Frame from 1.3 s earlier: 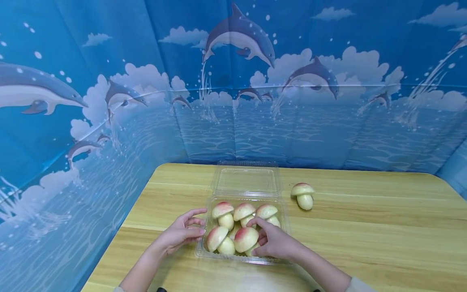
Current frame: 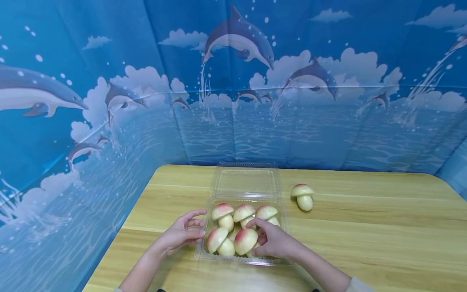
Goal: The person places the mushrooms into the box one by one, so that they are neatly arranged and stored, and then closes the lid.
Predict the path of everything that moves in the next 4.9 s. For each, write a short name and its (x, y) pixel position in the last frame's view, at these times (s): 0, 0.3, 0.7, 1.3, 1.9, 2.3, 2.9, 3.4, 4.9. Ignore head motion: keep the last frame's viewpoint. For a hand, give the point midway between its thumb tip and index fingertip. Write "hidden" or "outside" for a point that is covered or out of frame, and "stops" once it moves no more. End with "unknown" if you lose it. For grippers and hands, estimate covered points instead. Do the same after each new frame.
right hand: (255, 241) (256, 241) (255, 239) (255, 241) (257, 239) (263, 234) (282, 221) (299, 216) (324, 199)

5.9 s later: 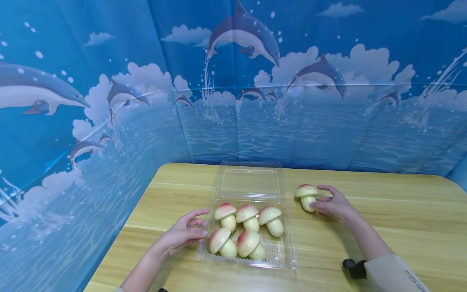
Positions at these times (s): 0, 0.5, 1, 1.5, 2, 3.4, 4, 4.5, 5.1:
pale yellow toy mushroom with pink-tipped cap: (307, 197) (305, 197) (303, 199) (302, 203) (306, 207) (287, 230) (277, 237) (272, 239) (272, 241)
right hand: (321, 196) (317, 196) (313, 197) (313, 200) (317, 205) (300, 228) (288, 236) (282, 238) (280, 239)

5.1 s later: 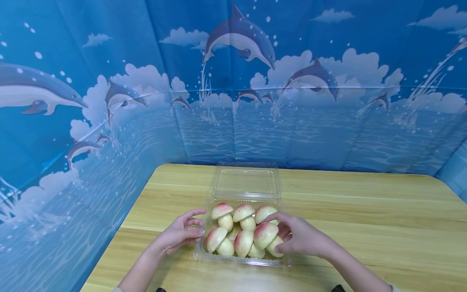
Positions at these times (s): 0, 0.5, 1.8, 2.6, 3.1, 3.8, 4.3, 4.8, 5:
right hand: (276, 236) (274, 236) (276, 237) (280, 234) (291, 219) (294, 199) (292, 196) stops

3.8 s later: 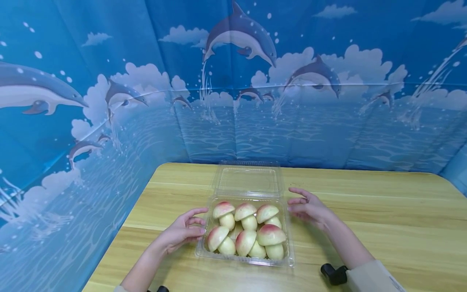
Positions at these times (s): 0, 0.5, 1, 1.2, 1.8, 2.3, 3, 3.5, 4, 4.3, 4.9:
clear plastic hinged box lid: (249, 179) (249, 179) (249, 179) (249, 179) (251, 173) (249, 166) (249, 164) (248, 165) (247, 168) (247, 170) (245, 195)

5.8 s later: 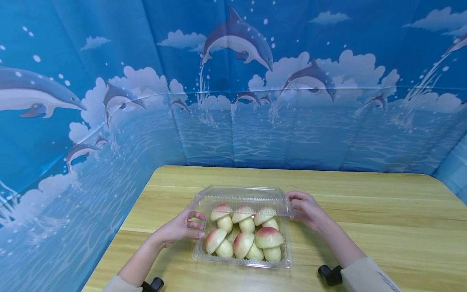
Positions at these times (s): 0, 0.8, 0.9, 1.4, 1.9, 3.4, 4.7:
clear plastic hinged box lid: (242, 204) (243, 221) (243, 222) (244, 228) (244, 229) (243, 229) hidden
left hand: (209, 214) (208, 210) (208, 209) (209, 216) (207, 226) (208, 235) unknown
right hand: (294, 202) (292, 209) (292, 209) (292, 212) (294, 220) (294, 239) unknown

